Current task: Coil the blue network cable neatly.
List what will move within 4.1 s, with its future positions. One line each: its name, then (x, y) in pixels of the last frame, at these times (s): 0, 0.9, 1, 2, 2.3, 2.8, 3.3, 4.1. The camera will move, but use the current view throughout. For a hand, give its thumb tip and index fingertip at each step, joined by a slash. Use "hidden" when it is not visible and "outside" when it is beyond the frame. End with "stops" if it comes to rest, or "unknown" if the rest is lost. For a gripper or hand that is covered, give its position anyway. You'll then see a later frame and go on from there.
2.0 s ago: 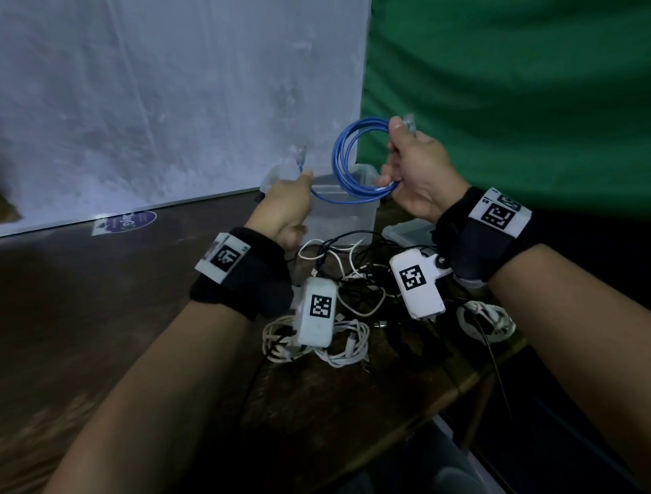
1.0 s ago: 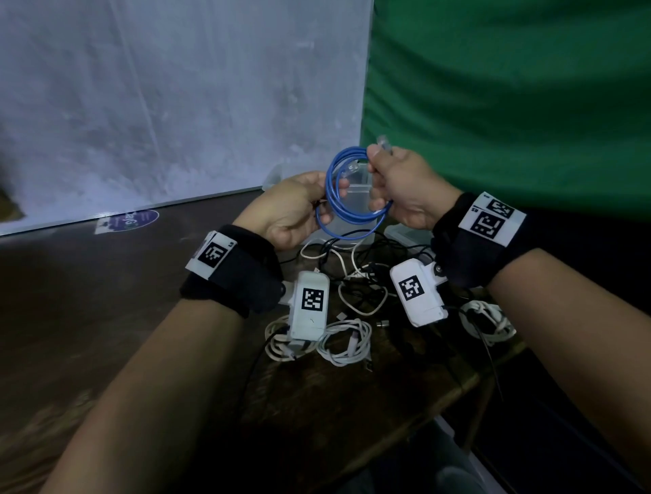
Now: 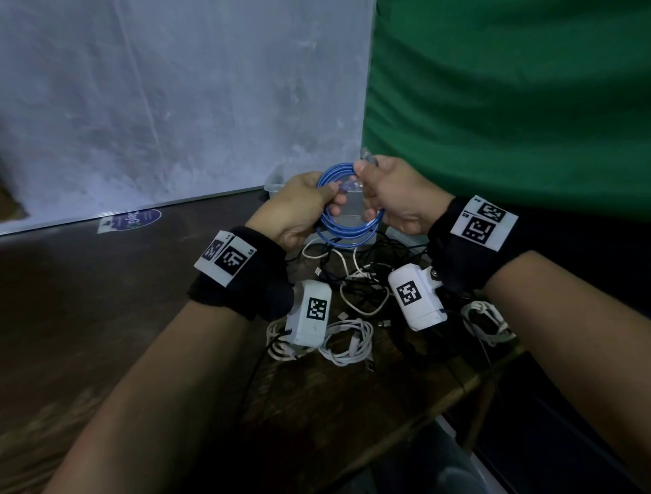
blue network cable: (349, 204) (347, 212) (346, 216) (350, 204) (353, 207) (346, 209) stops
left hand: (335, 183)/(346, 186) (341, 159)/(333, 171) (338, 147)/(333, 157) (318, 185)/(335, 190) (323, 186)/(338, 180) (326, 181)/(331, 175) (326, 173)/(335, 177) (331, 173)/(339, 173)
right hand: (355, 161)/(354, 174) (353, 177)/(350, 189) (352, 184)/(350, 195) (360, 164)/(361, 177) (360, 163)/(365, 173) (351, 179)/(358, 177) (351, 174)/(357, 173) (354, 160)/(361, 170)

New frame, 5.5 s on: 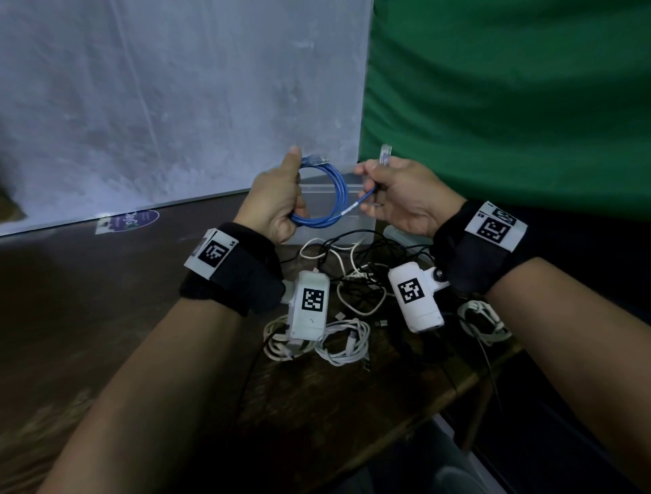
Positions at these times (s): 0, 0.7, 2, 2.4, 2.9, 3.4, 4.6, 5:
blue network cable: (323, 195) (335, 194) (338, 205) (337, 195) (347, 203) (349, 210) (354, 212) (323, 196)
left hand: (294, 146)/(297, 174) (309, 146)/(309, 176) (319, 163)/(326, 186) (309, 156)/(320, 177) (322, 161)/(329, 183) (329, 167)/(339, 192) (341, 178)/(344, 197) (293, 164)/(310, 177)
right hand: (364, 164)/(356, 171) (347, 189)/(341, 186) (335, 174)/(349, 175) (367, 164)/(369, 171) (360, 178)/(353, 176) (358, 184)/(340, 188) (357, 176)/(344, 180) (366, 155)/(355, 159)

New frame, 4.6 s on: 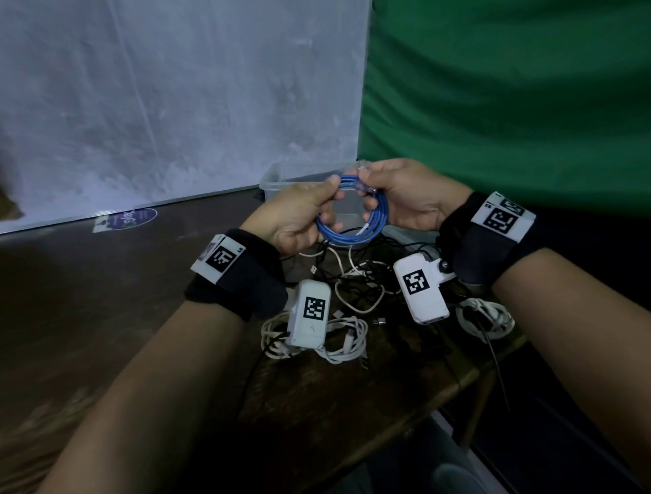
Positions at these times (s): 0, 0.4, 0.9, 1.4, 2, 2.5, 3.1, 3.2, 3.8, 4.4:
blue network cable: (352, 210) (321, 193) (306, 179) (342, 192) (333, 200) stops
left hand: (338, 175)/(341, 194) (290, 162)/(308, 174) (268, 151)/(286, 166) (311, 156)/(319, 175) (321, 174)/(319, 176) (318, 181)/(313, 184) (331, 176)/(329, 181) (332, 177)/(330, 185) (320, 175)/(328, 177) (319, 167)/(323, 194)
right hand: (354, 174)/(341, 177) (364, 152)/(353, 156) (363, 164)/(363, 170) (361, 171)/(358, 172) (350, 188)/(347, 187) (348, 188)/(341, 180) (350, 188)/(345, 183) (350, 190)/(348, 185) (348, 179)/(342, 177) (346, 177)/(341, 181)

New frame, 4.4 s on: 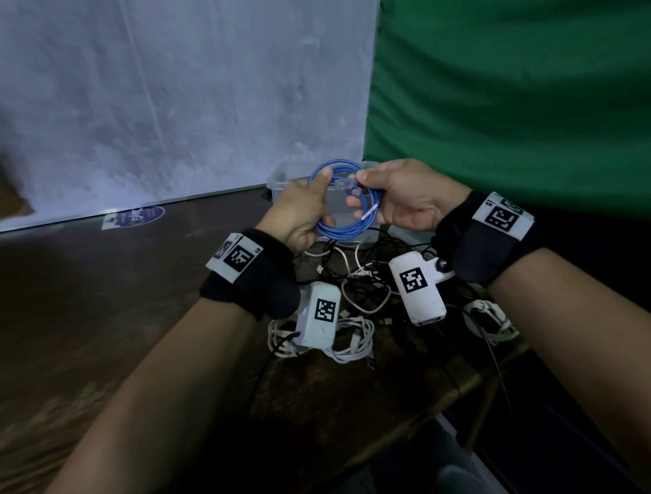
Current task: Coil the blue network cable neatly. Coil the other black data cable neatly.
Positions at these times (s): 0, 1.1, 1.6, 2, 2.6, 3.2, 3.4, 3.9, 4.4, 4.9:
blue network cable: (343, 200) (348, 207) (352, 209) (349, 213) (343, 236) (265, 290) (264, 292) (274, 292) stops
black data cable: (369, 255) (369, 255) (369, 255) (369, 255) (369, 255) (369, 255) (369, 255) (319, 279) (318, 280) (334, 257)
left hand: (327, 168)/(331, 194) (330, 168)/(335, 194) (334, 171)/(340, 192) (336, 170)/(338, 189) (323, 216)/(324, 233) (245, 274)/(240, 278) (241, 284)/(238, 286) (245, 268)/(251, 272) (249, 279)/(252, 285) (267, 263)/(270, 265)
right hand: (354, 177)/(349, 181) (367, 180)/(347, 180) (360, 177)/(346, 187) (357, 181)/(346, 191) (357, 213)/(347, 216) (330, 275)/(326, 280) (332, 291)/(329, 282) (333, 288)/(340, 276) (340, 296)/(340, 288) (336, 220)/(339, 228)

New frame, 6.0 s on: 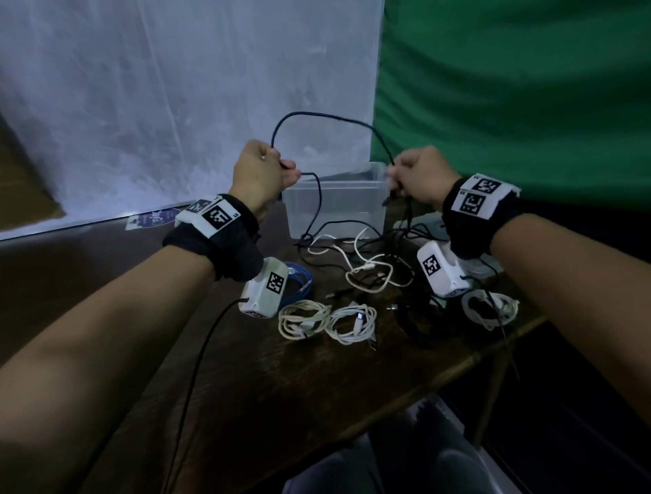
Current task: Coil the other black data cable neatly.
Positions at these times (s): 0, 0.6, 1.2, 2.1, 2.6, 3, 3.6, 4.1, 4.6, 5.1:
black data cable: (331, 118) (367, 156) (362, 147) (355, 127) (348, 121) (378, 141) (401, 173) (377, 146) (411, 172) (375, 163)
left hand: (271, 153)/(276, 156) (366, 161)/(367, 167) (306, 113)/(326, 118) (295, 102)/(312, 100) (338, 192)/(317, 163) (353, 152)/(361, 168) (373, 201)/(380, 206) (343, 131)/(350, 144) (378, 243)/(381, 248) (356, 154)/(355, 159)
right hand: (390, 170)/(392, 181) (374, 159)/(376, 159) (386, 208)/(389, 209) (364, 194)/(360, 207) (405, 133)/(398, 155) (392, 132)/(384, 157) (419, 100)/(408, 113) (382, 149)/(381, 179) (429, 107)/(418, 118) (388, 163)/(387, 186)

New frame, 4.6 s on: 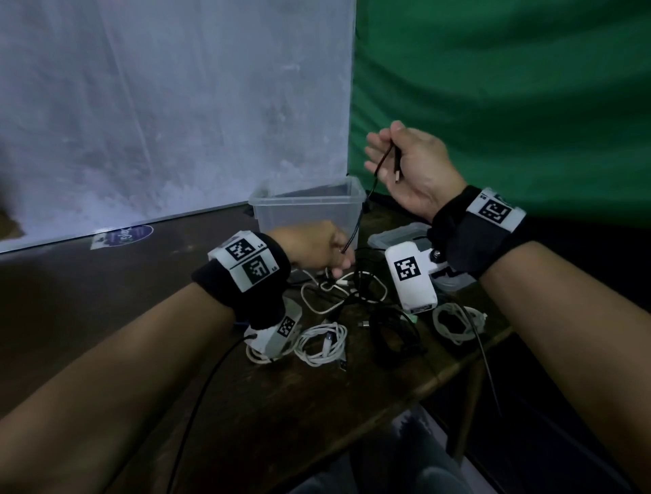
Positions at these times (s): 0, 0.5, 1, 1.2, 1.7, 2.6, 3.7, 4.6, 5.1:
black data cable: (371, 190) (337, 182) (361, 179) (367, 205) (334, 193) (352, 210) (370, 166) (344, 186) (371, 162)
left hand: (348, 259)/(351, 264) (322, 171)/(322, 176) (340, 241)/(343, 246) (336, 254)/(339, 258) (315, 173)/(316, 177) (327, 230)/(331, 239) (320, 247)/(325, 250) (319, 202)/(323, 214) (327, 248)/(328, 254)
right hand: (390, 126)/(379, 137) (354, 180)/(353, 203) (380, 119)/(373, 139) (381, 127)/(371, 143) (334, 182)/(345, 210) (358, 174)/(361, 191) (393, 116)/(382, 128) (352, 146)/(364, 169) (390, 118)/(382, 130)

